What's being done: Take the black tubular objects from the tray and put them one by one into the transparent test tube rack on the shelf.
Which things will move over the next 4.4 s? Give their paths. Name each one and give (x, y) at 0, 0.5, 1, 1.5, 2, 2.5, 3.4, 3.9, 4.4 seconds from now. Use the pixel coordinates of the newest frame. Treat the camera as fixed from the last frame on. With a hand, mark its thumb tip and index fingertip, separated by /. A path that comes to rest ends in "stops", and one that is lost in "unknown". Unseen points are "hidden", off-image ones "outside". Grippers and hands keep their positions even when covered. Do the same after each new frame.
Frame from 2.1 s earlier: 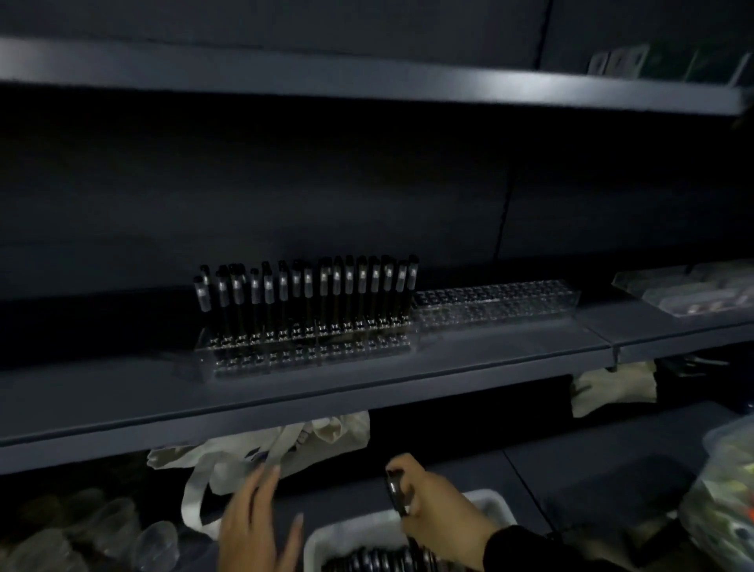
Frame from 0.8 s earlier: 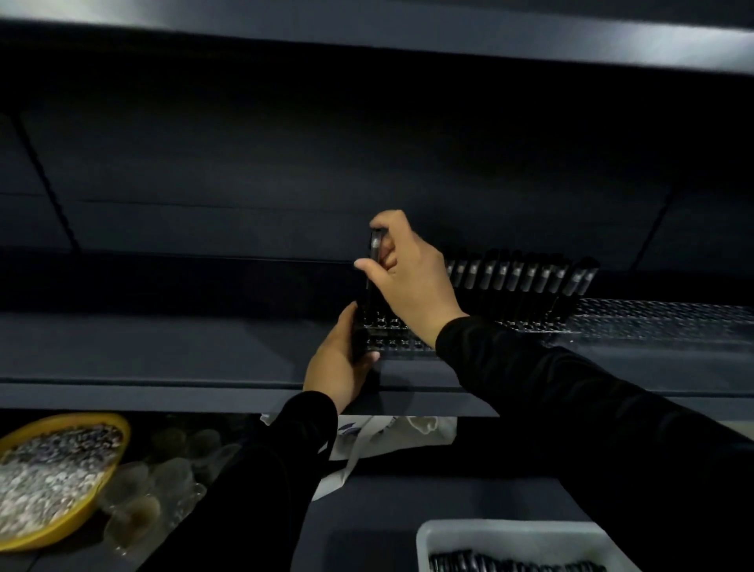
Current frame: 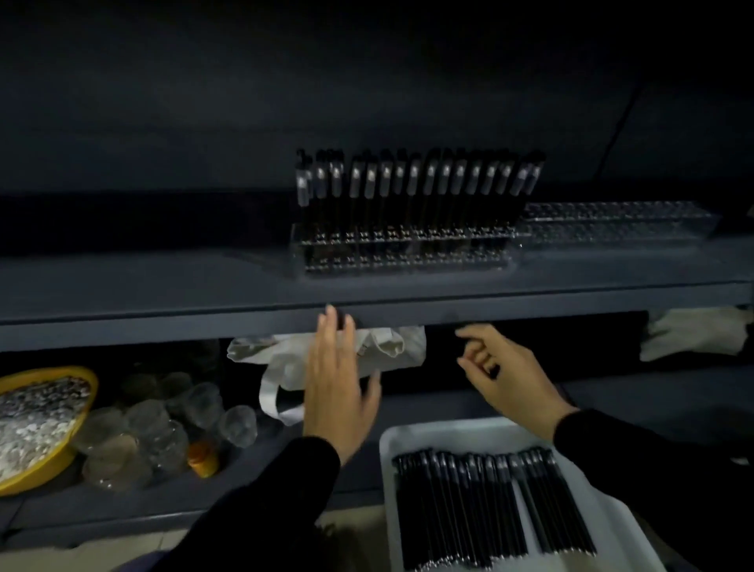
black pen with clear cap: hidden (462, 513) (470, 475) (354, 162) (313, 214) stops
black pen with clear cap: hidden hidden hidden hidden hidden hidden (484, 504) (431, 272) (342, 182)
left hand: (376, 366)/(348, 316) (392, 483)/(375, 424) (403, 439)/(396, 412) (335, 250)/(292, 213) (328, 255)/(298, 219) (415, 448)/(383, 394) (415, 472)/(380, 421) (327, 269)/(277, 231) (332, 256)/(291, 213)
right hand: (461, 364)/(453, 337) (445, 483)/(449, 459) (456, 446)/(453, 417) (340, 136)/(353, 81) (311, 207)/(297, 160) (482, 404)/(481, 388) (473, 483)/(460, 450) (430, 250)/(456, 202) (331, 135)/(335, 97)

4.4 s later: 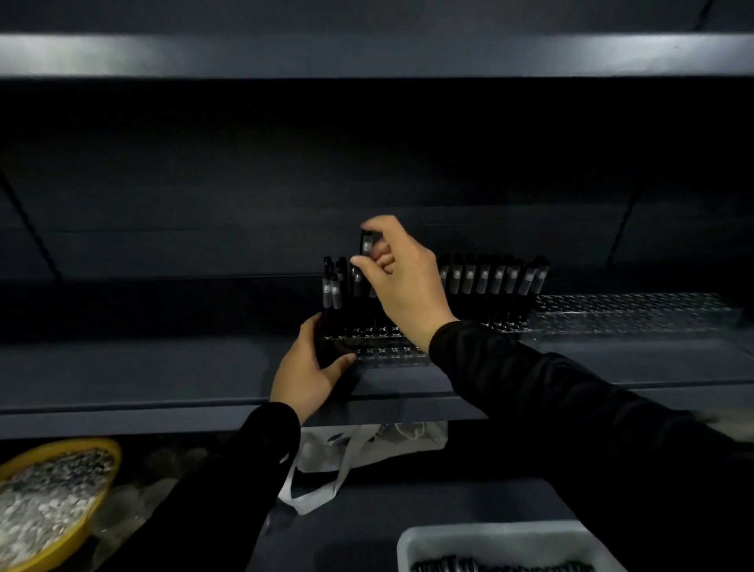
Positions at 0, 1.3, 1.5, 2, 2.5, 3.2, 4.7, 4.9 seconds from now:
black pen with clear cap: (364, 289) (358, 311) stops
black pen with clear cap: hidden hidden hidden outside (498, 397) (377, 288) (370, 312) (370, 312)
left hand: (353, 349)/(318, 308) outside/(400, 507) outside/(402, 534) outside/(403, 533) (356, 398)/(324, 361) (350, 351)/(313, 308) outside/(390, 527) outside/(389, 528)
right hand: (355, 255)/(360, 225) (530, 515)/(527, 511) outside outside/(501, 557) (479, 389)/(495, 348) (364, 247)/(372, 232) outside outside

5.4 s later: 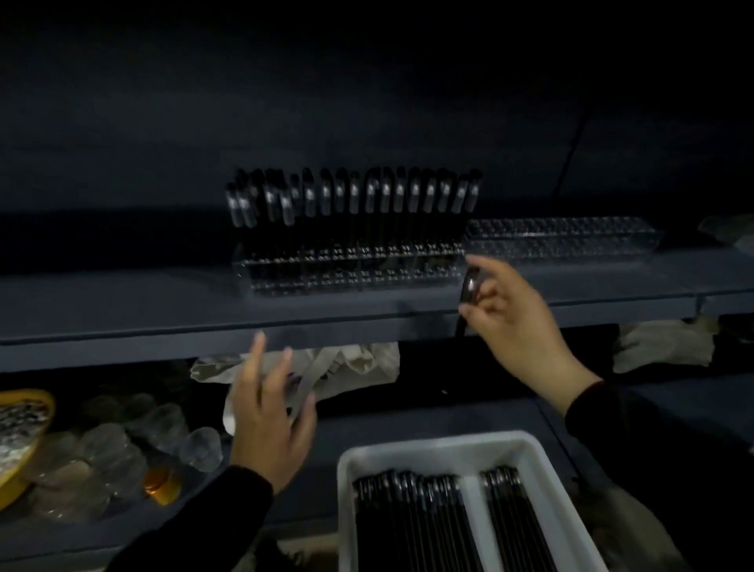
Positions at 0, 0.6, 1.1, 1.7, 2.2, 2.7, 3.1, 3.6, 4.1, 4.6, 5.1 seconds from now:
black pen with clear cap: (463, 316) (318, 199) (311, 234) stops
black pen with clear cap: hidden hidden hidden hidden hidden (468, 525) (476, 501) (353, 196) (322, 204) (321, 234) (321, 234)
left hand: (307, 384)/(287, 344) (274, 285)/(239, 239) (274, 284)/(237, 240) (272, 286)/(232, 242) (368, 478)/(342, 428) (363, 492)/(340, 437) (355, 452)/(342, 413) (279, 277)/(242, 241) (275, 280)/(245, 242) (279, 282)/(245, 241) (364, 475)/(332, 424)
right hand: (460, 305)/(462, 257) (309, 165)/(315, 120) (311, 215)/(295, 176) (313, 202)/(304, 175) (476, 461)/(474, 456) (459, 498)/(461, 486) (462, 470)/(443, 435) (350, 174)/(356, 119) (315, 173)/(313, 127) (339, 241)/(330, 172) (470, 432)/(458, 418)

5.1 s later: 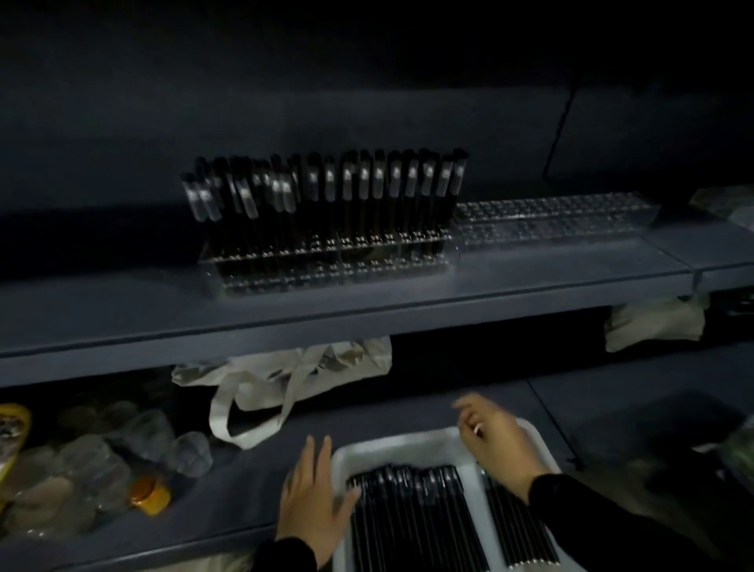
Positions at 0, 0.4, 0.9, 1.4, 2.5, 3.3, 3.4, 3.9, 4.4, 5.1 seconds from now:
black pen with clear cap: hidden hidden (449, 525) (426, 365) (312, 212) (309, 222) stops
black pen with clear cap: hidden hidden hidden hidden hidden hidden hidden (449, 526) (425, 273) (352, 197)
left hand: (356, 474)/(321, 423) (348, 507)/(322, 443) (351, 504)/(324, 441) (280, 372)/(257, 336) (249, 276)/(210, 235) (366, 494)/(337, 441) (372, 506)/(338, 453) (367, 502)/(333, 449) (226, 297)/(166, 264) (255, 280)/(204, 238)
right hand: (465, 423)/(451, 409) (437, 481)/(441, 461) (435, 487)/(431, 468) (416, 345)/(420, 318) (306, 175)/(296, 151) (462, 444)/(450, 441) (455, 483)/(446, 478) (435, 505)/(426, 472) (419, 262)/(443, 206) (341, 160)/(343, 109)

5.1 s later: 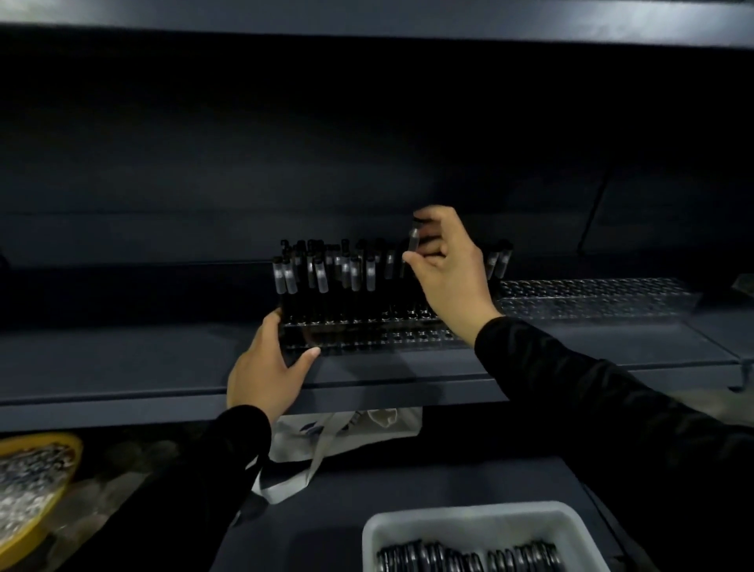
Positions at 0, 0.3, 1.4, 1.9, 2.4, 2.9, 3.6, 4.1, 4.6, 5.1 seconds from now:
black pen with clear cap: (411, 281) (405, 296) stops
black pen with clear cap: hidden hidden outside outside (456, 375) (471, 334) (402, 296) (396, 297) stops
black pen with clear cap: hidden hidden hidden outside (432, 434) (363, 527) stops
left hand: (316, 344)/(277, 304) (316, 344)/(279, 304) outside/(364, 513) outside/(362, 512) (293, 368)/(252, 333) (312, 347)/(275, 307) (308, 342)/(278, 311) stops
right hand: (404, 251)/(411, 213) (399, 285)/(398, 248) outside/(459, 559) (458, 570)/(450, 546) (451, 346)/(460, 323) (471, 300)/(483, 274) (390, 256)/(396, 240) (388, 260)/(389, 247) (383, 260)/(384, 250) (385, 256)/(389, 245)

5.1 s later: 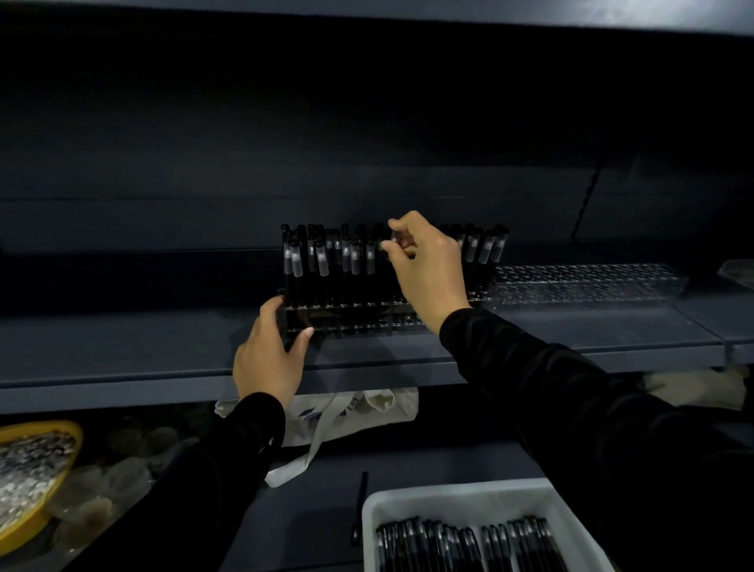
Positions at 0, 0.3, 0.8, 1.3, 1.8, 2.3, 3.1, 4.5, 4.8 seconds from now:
black pen with clear cap: hidden hidden hidden hidden outside outside (480, 267) (395, 263) (395, 263)
left hand: (309, 326)/(279, 297) (308, 326)/(279, 297) (308, 326)/(278, 295) (314, 370)/(285, 337) (392, 534)/(360, 481) (393, 532)/(361, 479) (317, 319)/(278, 282) (393, 535)/(370, 479) (394, 532)/(370, 477)
right hand: (385, 240)/(388, 230) (383, 237)/(385, 224) (378, 238)/(379, 227) (431, 317)/(419, 289) (500, 545)/(512, 551) (474, 546)/(476, 534) (493, 230)/(514, 198) (489, 559)/(480, 542) (489, 546)/(467, 517)

